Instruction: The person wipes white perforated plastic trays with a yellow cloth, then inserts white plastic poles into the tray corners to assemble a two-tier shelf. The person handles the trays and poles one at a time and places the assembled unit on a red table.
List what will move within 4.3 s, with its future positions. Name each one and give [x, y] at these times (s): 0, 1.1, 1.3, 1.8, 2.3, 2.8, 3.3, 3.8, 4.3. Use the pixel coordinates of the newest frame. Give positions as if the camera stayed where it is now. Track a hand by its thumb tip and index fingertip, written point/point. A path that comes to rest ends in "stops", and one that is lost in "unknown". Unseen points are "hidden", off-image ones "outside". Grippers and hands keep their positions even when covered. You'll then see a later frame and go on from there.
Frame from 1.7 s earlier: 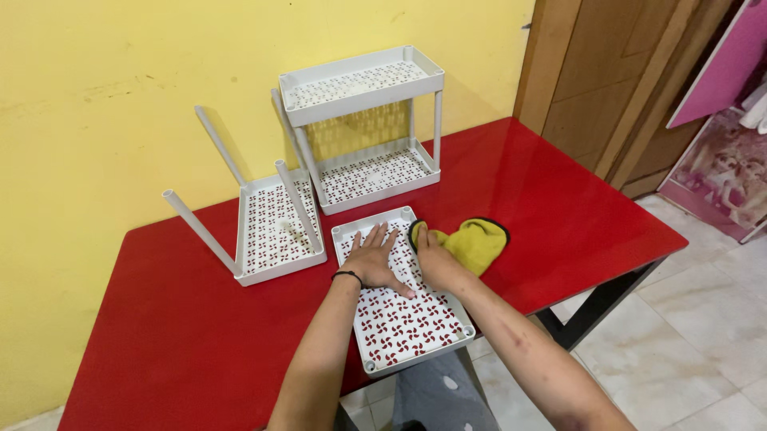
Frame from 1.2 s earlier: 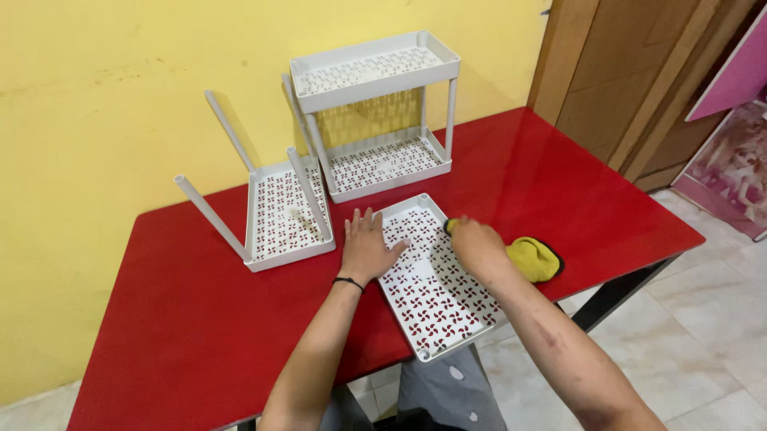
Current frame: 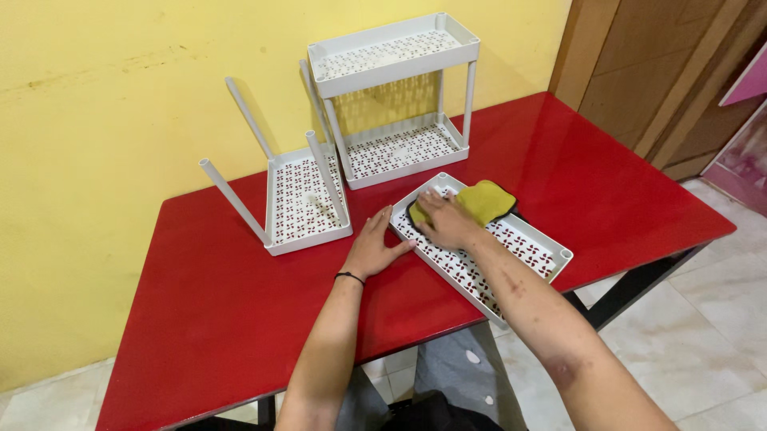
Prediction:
white perforated plastic tray: [477, 248] [478, 247] [484, 248] [483, 247] [483, 247] [484, 247] [484, 248] [481, 243] [442, 230]
yellow cloth with black trim: [470, 204] [447, 213] [466, 203] [449, 215] [486, 216] [488, 229] [465, 245] [472, 246] [440, 234]
right hand: [420, 225]/[417, 199] [418, 243]/[400, 226] [433, 217]/[438, 195] [420, 234]/[412, 214] [449, 227]/[456, 211] [451, 233]/[439, 203] [451, 256]/[415, 247] [452, 268]/[434, 262] [406, 255]/[393, 226]

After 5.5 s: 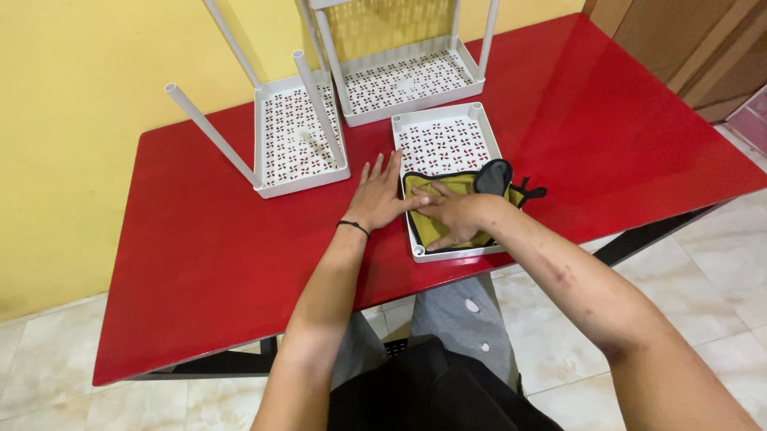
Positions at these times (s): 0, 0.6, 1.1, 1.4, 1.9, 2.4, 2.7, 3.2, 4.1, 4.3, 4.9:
yellow cloth with black trim: [465, 204] [470, 209] [461, 171] [456, 159] [458, 202] [471, 203] [482, 195] [512, 187] [504, 191] [507, 227] [493, 180]
left hand: [426, 200]/[397, 147] [418, 182]/[394, 145] [417, 185]/[398, 148] [411, 183]/[393, 149] [406, 179]/[391, 147] [407, 182]/[392, 148] [409, 180]/[393, 147] [410, 180]/[394, 148] [414, 188]/[400, 154] [414, 188]/[401, 152] [421, 191]/[407, 156]
right hand: [432, 252]/[415, 203] [437, 248]/[411, 200] [426, 182]/[415, 155] [443, 177]/[414, 154] [430, 251]/[400, 202] [489, 245]/[434, 189] [504, 233]/[445, 180] [487, 228]/[484, 173] [441, 199]/[468, 179] [455, 222]/[473, 211] [443, 160]/[466, 131]

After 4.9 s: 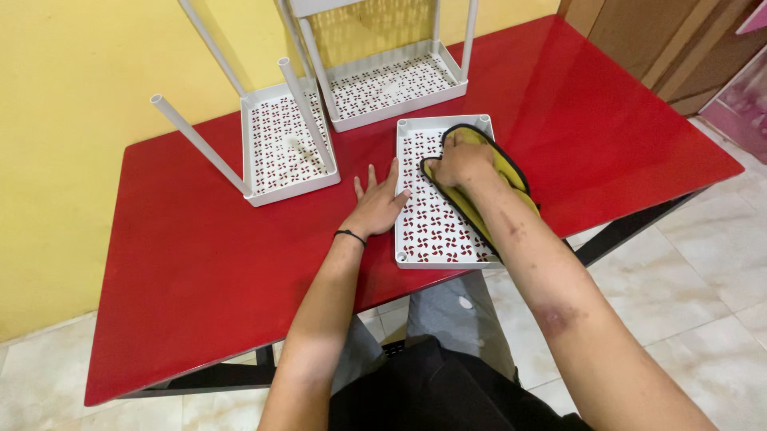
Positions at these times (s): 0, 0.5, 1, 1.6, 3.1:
yellow cloth with black trim: [479, 180] [487, 167] [480, 167] [469, 182] [478, 209]
right hand: [430, 161]/[451, 132] [438, 149]/[452, 130] [436, 151]/[421, 131] [421, 165]/[415, 153] [455, 259]/[439, 197]

